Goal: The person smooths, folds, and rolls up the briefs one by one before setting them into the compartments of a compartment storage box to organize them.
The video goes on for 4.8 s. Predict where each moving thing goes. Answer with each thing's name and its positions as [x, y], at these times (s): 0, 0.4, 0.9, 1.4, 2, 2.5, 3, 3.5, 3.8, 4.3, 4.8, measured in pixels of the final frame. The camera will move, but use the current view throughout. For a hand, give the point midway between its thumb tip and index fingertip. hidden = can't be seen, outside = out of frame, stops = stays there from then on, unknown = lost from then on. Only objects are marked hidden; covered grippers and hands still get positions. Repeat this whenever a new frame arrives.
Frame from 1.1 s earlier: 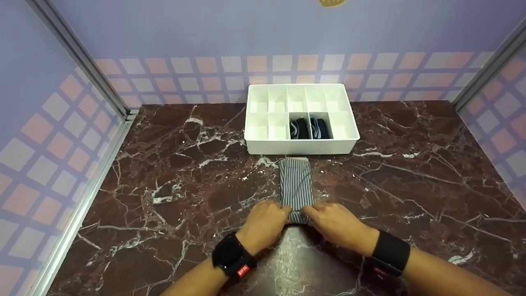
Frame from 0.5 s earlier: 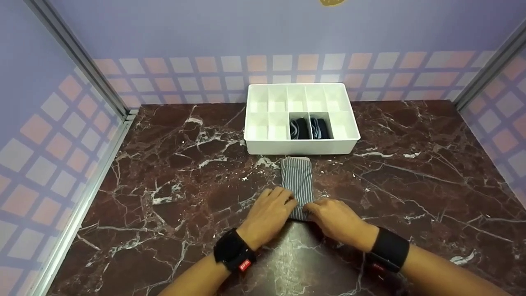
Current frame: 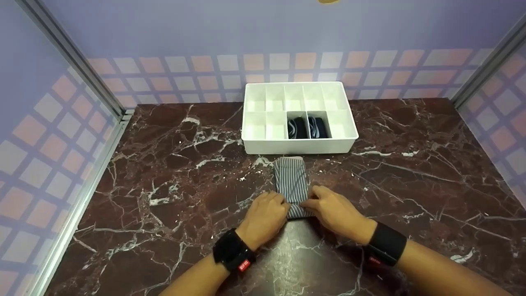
gray striped briefs: [293, 187] [292, 187] [292, 189] [296, 198] [298, 196] [298, 198] [293, 202] [295, 208] stops
left hand: [284, 205] [282, 205] [284, 211] [284, 214] [291, 207] [286, 208] [285, 215] [285, 216] [284, 214] [288, 214] [282, 210]
right hand: [300, 203] [299, 208] [299, 207] [299, 215] [299, 213] [300, 213] [298, 216] stops

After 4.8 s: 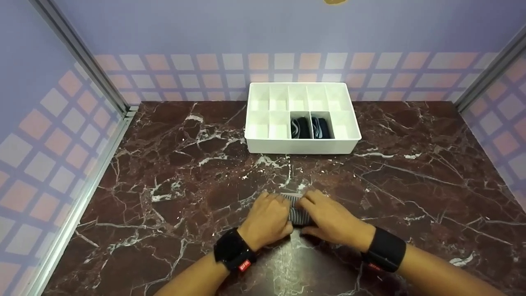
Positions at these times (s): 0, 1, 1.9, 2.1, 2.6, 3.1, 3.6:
gray striped briefs: [298, 210] [304, 213] [296, 199] [296, 191] [296, 140] [276, 121] hidden
left hand: [284, 209] [287, 202] [297, 205] [296, 199] [283, 190] [273, 190] unknown
right hand: [296, 213] [301, 202] [294, 195] [295, 187] [291, 130] [274, 114] unknown

